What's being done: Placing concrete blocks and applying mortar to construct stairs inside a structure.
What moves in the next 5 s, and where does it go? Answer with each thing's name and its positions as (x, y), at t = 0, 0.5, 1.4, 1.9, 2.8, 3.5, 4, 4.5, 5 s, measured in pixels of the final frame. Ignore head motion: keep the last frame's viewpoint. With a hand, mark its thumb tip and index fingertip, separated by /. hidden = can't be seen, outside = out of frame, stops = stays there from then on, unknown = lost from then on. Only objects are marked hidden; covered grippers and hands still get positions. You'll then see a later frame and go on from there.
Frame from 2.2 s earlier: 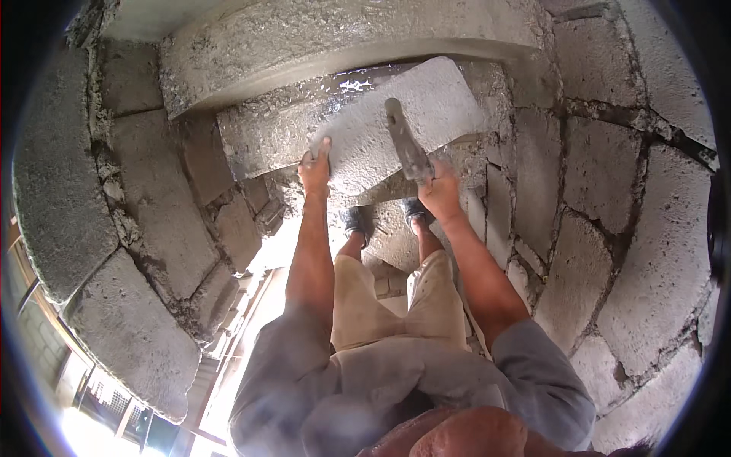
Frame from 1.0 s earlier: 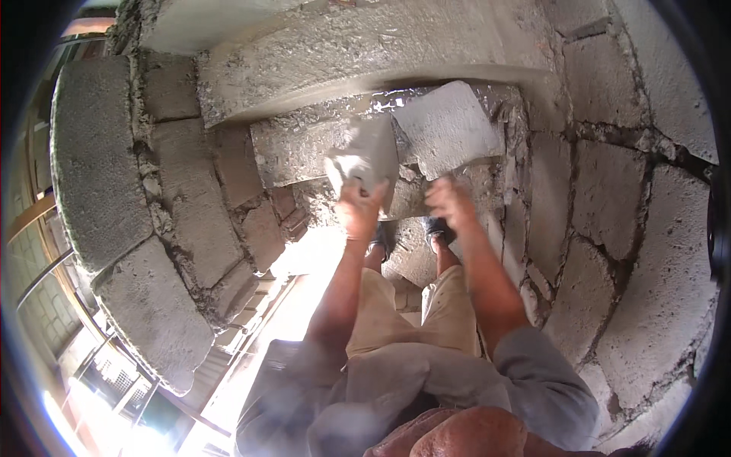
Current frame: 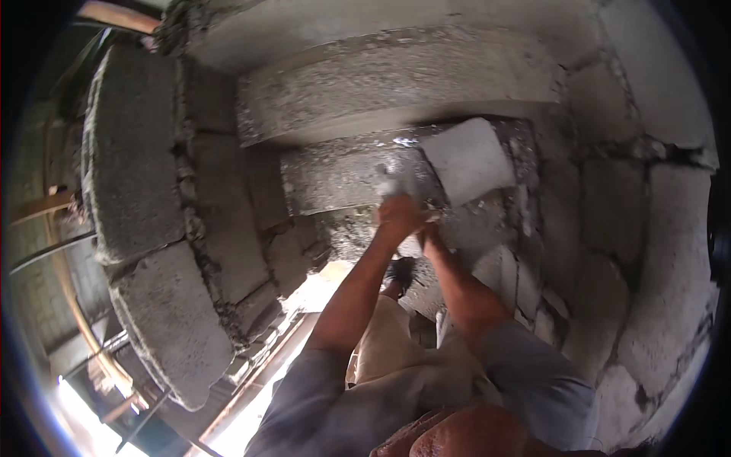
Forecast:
broken hollow concrete block: (402, 192) (416, 227) (455, 140) (423, 141) hidden hidden hidden (143, 11) (174, 25)
left hand: (439, 212)/(417, 192) (420, 278)/(407, 258) (436, 172)/(475, 154) (391, 128)/(378, 100) unknown
right hand: (428, 212)/(424, 209) (448, 221)/(427, 215) (507, 129)/(466, 121) (508, 105)/(452, 108) unknown

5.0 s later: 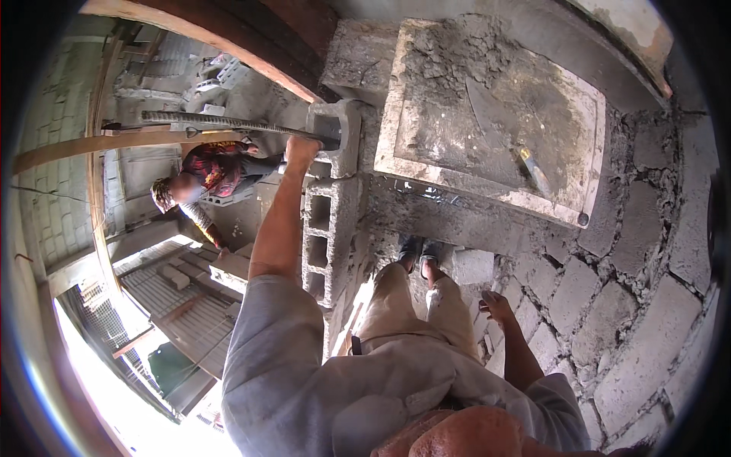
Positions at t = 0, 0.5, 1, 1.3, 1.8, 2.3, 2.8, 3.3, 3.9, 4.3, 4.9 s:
left hand: (318, 143)/(313, 138) (322, 142)/(315, 135) (318, 146)/(313, 134) (322, 149)/(319, 141) (324, 140)/(320, 125) (326, 141)/(317, 130) (354, 162)/(305, 138) (352, 157)/(309, 134) (350, 156)/(306, 134) (344, 150)/(305, 133) (348, 157)/(310, 136)
right hand: (483, 289)/(482, 291) (455, 269)/(453, 272) (331, 175)/(358, 163) (329, 169)/(344, 162) (333, 166)/(343, 162) (338, 160)/(350, 159) (415, 202)/(414, 198) (436, 208)/(434, 203) (486, 165)/(485, 154) (530, 166)/(539, 157) (526, 160)/(534, 158)

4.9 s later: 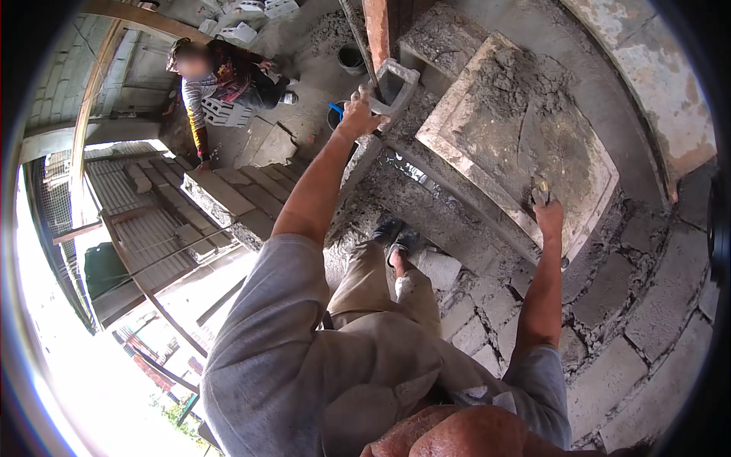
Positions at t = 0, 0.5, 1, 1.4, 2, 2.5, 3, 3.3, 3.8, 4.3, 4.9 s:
pointed mason's trowel: (536, 167) (565, 143) (463, 94) (539, 156) (550, 175) (462, 231) (517, 231) (494, 213) (468, 173) (469, 181) (426, 203)
left hand: (389, 116)/(361, 81) (364, 108)/(334, 95) (404, 219)/(396, 195) (368, 236)/(362, 218) (360, 251)/(358, 241) (344, 209)/(332, 192) (389, 239)/(388, 223) (356, 271)/(352, 258) (334, 295)/(327, 283) (332, 289)/(326, 277) (330, 298)/(323, 288)
right hand: (539, 193)/(544, 195) (565, 180)/(567, 181) (476, 112)/(477, 116) (527, 167)/(525, 170) (555, 197)/(557, 203) (477, 240)/(479, 242) (516, 247)/(520, 248) (491, 233)/(493, 233) (462, 183)/(463, 189) (465, 197)/(467, 203) (425, 229)/(428, 234)

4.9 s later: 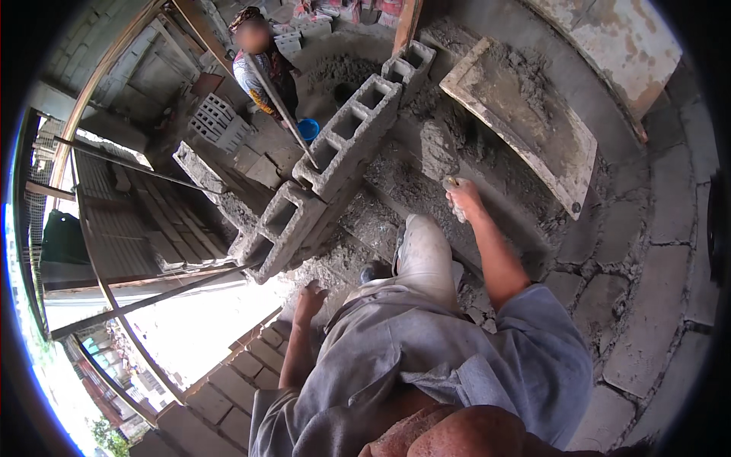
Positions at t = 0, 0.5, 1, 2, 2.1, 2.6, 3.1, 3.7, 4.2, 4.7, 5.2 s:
broken hollow concrete block: (409, 66) (409, 66) (409, 66) (414, 66) (415, 66) (412, 67) (413, 63) (396, 57) stops
pointed mason's trowel: (442, 162) (421, 81) (427, 66) (487, 265) (487, 271) (472, 292) (473, 286) (487, 229) (465, 245) (480, 277) (471, 270)
left hand: (326, 289)/(317, 278) (313, 319)/(305, 312) (314, 325)/(311, 321) (412, 91)/(390, 64) (411, 87)/(388, 58) (415, 82)/(383, 56) (415, 82)/(384, 61) (400, 215)/(403, 188) (232, 83)/(245, 71) (363, 108)/(361, 96) (357, 119)/(364, 103)
right hand: (445, 181)/(448, 187) (419, 86)/(420, 87) (418, 71)/(422, 69) (484, 291)/(492, 279) (481, 299)/(489, 288) (462, 316)/(469, 308) (463, 306)/(468, 303) (488, 255)/(492, 245) (468, 270)/(473, 259) (473, 302)/(480, 292) (469, 290)/(472, 289)

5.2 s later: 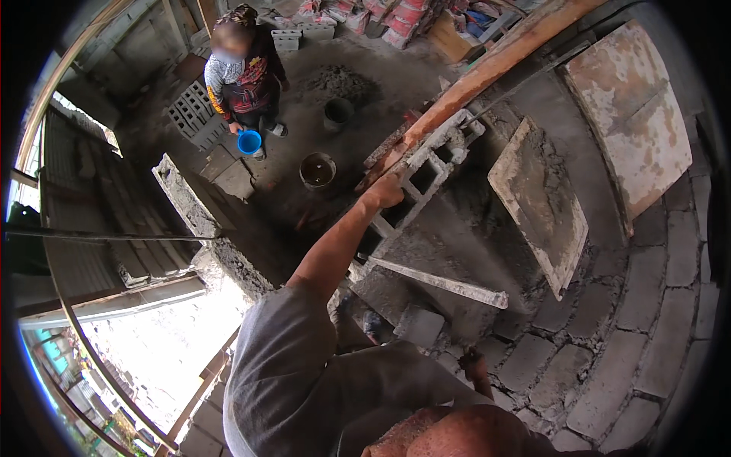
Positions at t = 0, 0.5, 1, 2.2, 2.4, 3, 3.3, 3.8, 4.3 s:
pointed mason's trowel: (465, 336) (469, 319) (469, 293) (481, 202) (481, 211) (486, 236) (476, 250) (466, 174) (464, 179)
left hand: (397, 189)/(405, 169) (398, 187)/(404, 165) (363, 192)/(375, 174) (329, 346)/(317, 331) (334, 354)/(324, 339) (353, 332)/(346, 315) (361, 331)/(356, 314) (341, 339)/(333, 322) (369, 324)/(367, 310)
right hand: (462, 355)/(464, 352) (469, 336)/(469, 334) (466, 321)/(475, 309) (477, 212)/(478, 217) (483, 224)/(484, 228) (493, 256)/(497, 257) (491, 275)/(495, 273) (469, 197)/(463, 205) (476, 208)/(464, 204)

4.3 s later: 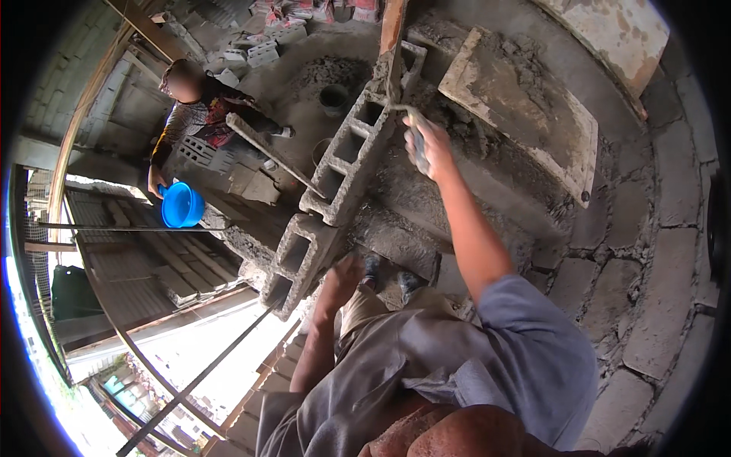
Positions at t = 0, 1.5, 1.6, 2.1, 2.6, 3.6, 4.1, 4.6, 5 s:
broken hollow concrete block: (405, 69) (396, 71) (396, 73) (382, 78) (382, 78) (408, 71) (405, 70) (418, 69) (400, 74)
pointed mason's trowel: (395, 96) (457, 37) (446, 42) (424, 65) (411, 119) (471, 56) (488, 5) (442, 12) (485, 66)
left hand: (362, 267)/(359, 254) (380, 72)/(373, 78) (378, 70)/(371, 75) (369, 77)/(367, 79) (383, 188)/(376, 181) (410, 91)/(377, 59) (408, 89)/(381, 65) (412, 89)/(384, 65) (406, 90)/(380, 65)
right hand: (418, 118)/(409, 120) (419, 44)/(417, 50) (409, 47)/(408, 51) (406, 89)/(412, 101) (431, 145)/(437, 149) (482, 81)/(486, 82) (440, 2)/(446, 10) (415, 12)/(416, 15) (448, 98)/(450, 101)

